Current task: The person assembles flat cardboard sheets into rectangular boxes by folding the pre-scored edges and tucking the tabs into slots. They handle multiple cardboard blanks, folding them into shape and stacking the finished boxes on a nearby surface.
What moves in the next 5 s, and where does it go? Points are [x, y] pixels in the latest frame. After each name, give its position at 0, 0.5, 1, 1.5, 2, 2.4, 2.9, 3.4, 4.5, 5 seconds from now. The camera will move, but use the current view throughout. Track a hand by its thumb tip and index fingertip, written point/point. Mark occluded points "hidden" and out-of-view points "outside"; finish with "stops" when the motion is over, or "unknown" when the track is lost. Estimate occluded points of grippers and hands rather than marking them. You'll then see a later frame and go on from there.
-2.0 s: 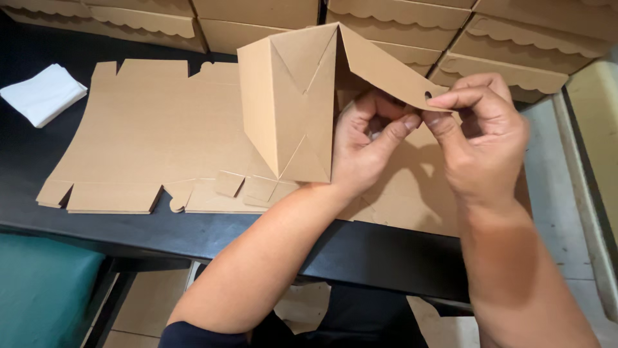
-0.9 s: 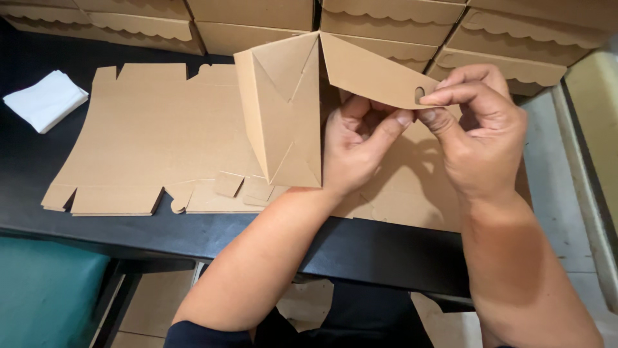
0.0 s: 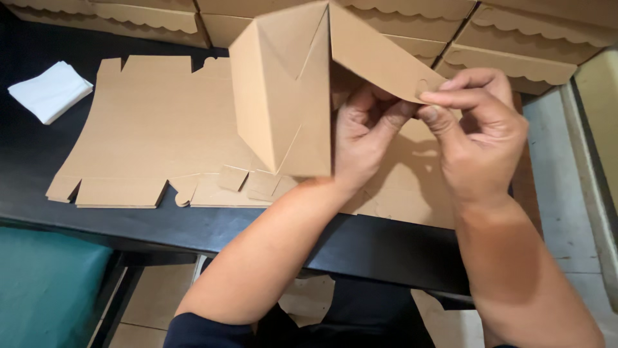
brown cardboard box with hinged lid: [314, 82] [315, 92] [314, 82] [315, 76] [320, 72] [384, 64] [348, 68] [365, 85] [384, 84] [371, 81]
left hand: [407, 106]/[410, 98] [412, 110]/[414, 93] [397, 115]/[405, 87] [394, 103]/[393, 77] [380, 106]/[375, 89] [304, 48]/[325, 33] [343, 73]/[359, 56] [356, 76]/[368, 47] [386, 96]/[390, 83] [387, 92]/[379, 90]
right hand: [419, 111]/[433, 99] [418, 112]/[430, 110] [431, 123]/[430, 107] [397, 126]/[431, 105] [385, 125]/[464, 60] [485, 65]/[500, 35] [406, 109]/[449, 42] [404, 112]/[424, 73] [461, 78]/[476, 79] [449, 93]/[459, 90]

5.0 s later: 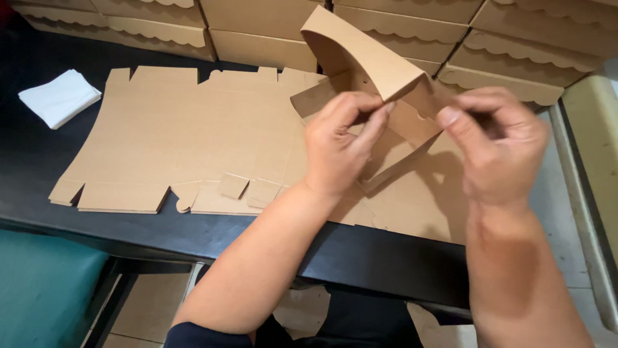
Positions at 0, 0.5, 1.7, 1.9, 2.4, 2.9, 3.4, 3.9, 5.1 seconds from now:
brown cardboard box with hinged lid: [372, 97] [363, 98] [351, 103] [350, 98] [357, 95] [345, 103] [342, 109] [341, 109] [334, 112]
left hand: [387, 108]/[379, 105] [400, 117]/[393, 113] [424, 140]/[411, 138] [400, 126]/[375, 129] [397, 114]/[391, 105] [404, 121]/[398, 116] [406, 128]/[393, 129] [404, 129]/[390, 131] [393, 123]/[400, 107]
right hand: [445, 109]/[454, 107] [417, 126]/[426, 113] [432, 116]/[436, 117] [432, 116]/[437, 118] [435, 116]/[438, 121] [425, 120]/[430, 124] [426, 119]/[432, 122] [419, 122]/[426, 118] [421, 119]/[422, 121]

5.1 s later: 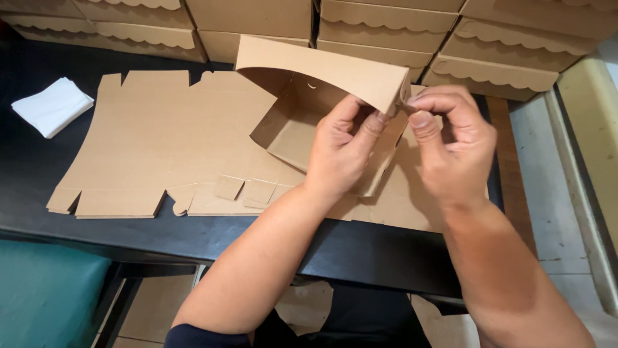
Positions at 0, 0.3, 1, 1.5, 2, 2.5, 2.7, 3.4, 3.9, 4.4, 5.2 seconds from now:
brown cardboard box with hinged lid: [323, 106] [321, 114] [326, 102] [339, 93] [387, 97] [390, 118] [391, 119] [371, 140] [365, 141] [371, 104] [373, 108]
left hand: [384, 115]/[390, 99] [387, 117]/[391, 103] [377, 111]/[372, 82] [371, 104]/[371, 99] [318, 77]/[316, 65] [324, 105]/[333, 99] [329, 107]/[337, 97] [333, 103]/[321, 98] [326, 93]/[315, 98] [313, 86]/[314, 81] [312, 85]/[324, 92]
right hand: [411, 110]/[413, 113] [412, 109]/[413, 108] [386, 127]/[412, 101] [382, 126]/[396, 96] [429, 89]/[459, 56] [495, 88]/[475, 52] [523, 104]/[471, 52] [459, 77]/[433, 78] [441, 82]/[402, 97] [433, 89]/[413, 86] [415, 114]/[408, 90]

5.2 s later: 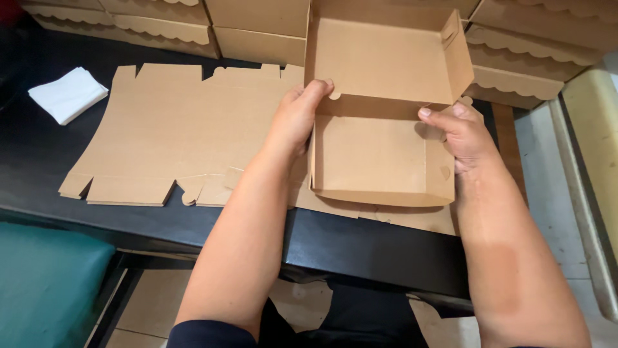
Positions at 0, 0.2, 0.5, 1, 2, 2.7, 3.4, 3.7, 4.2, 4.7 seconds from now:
left hand: [326, 82]/[337, 89] [325, 82]/[335, 90] [324, 80]/[331, 86] [325, 79]/[331, 83] [327, 79]/[331, 88] [337, 96]/[336, 86] [332, 94]/[334, 79] [323, 90]/[326, 76] [326, 93]/[333, 79] [338, 96]/[327, 52]
right hand: [424, 114]/[417, 91] [426, 104]/[417, 88] [428, 104]/[416, 87] [429, 103]/[416, 91] [420, 110]/[415, 94] [429, 106]/[425, 85] [423, 105]/[427, 82] [446, 94]/[435, 75] [454, 89]/[453, 71] [445, 111]/[448, 72]

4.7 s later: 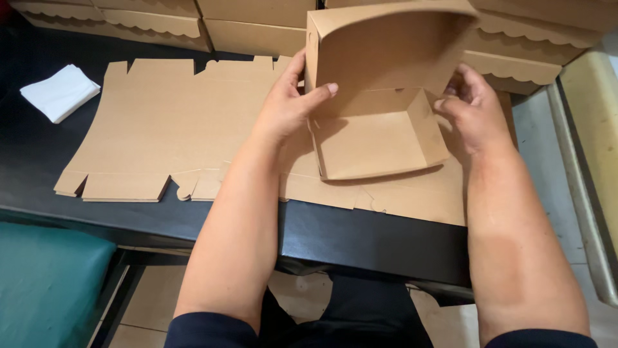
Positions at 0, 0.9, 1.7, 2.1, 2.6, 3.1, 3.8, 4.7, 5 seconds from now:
brown cardboard box with hinged lid: [381, 95] [396, 129] [404, 144] [402, 133] [392, 117] [374, 82] [371, 80] [355, 90] [365, 84]
left hand: [334, 89]/[322, 45] [313, 120]/[334, 88] [333, 206]/[347, 126] [354, 147]/[347, 82] [376, 125]/[330, 89] [388, 167]/[392, 126] [377, 155]/[396, 117] [367, 138]/[314, 89] [361, 130]/[324, 91]
right hand: [441, 102]/[444, 63] [468, 128]/[471, 90] [464, 195]/[472, 134] [440, 185]/[457, 134] [421, 171]/[442, 125] [403, 145]/[414, 118] [396, 144]/[407, 118] [387, 166]/[402, 132] [409, 149]/[427, 122]

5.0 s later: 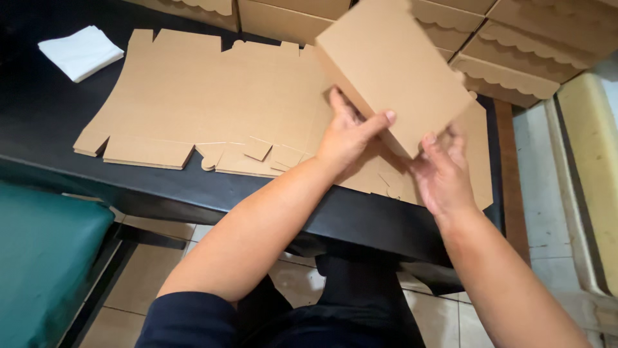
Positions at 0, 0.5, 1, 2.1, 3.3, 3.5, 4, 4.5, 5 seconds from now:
brown cardboard box with hinged lid: [394, 75] [422, 97] [418, 110] [429, 125] [420, 119] [431, 130] [418, 113] [593, 107] outside
left hand: [388, 116]/[351, 80] [360, 86]/[346, 67] [371, 104]/[356, 78] [386, 138]/[374, 89] [365, 107]/[362, 83] [371, 110]/[362, 65] [357, 106]/[353, 88] [378, 91]/[385, 80] [393, 124]/[401, 115]
right hand: [428, 139]/[444, 117] [451, 139]/[462, 107] [426, 153]/[453, 118] [478, 159]/[492, 121] [473, 155]/[491, 110] [506, 132]/[528, 101] [507, 123]/[499, 104] outside outside

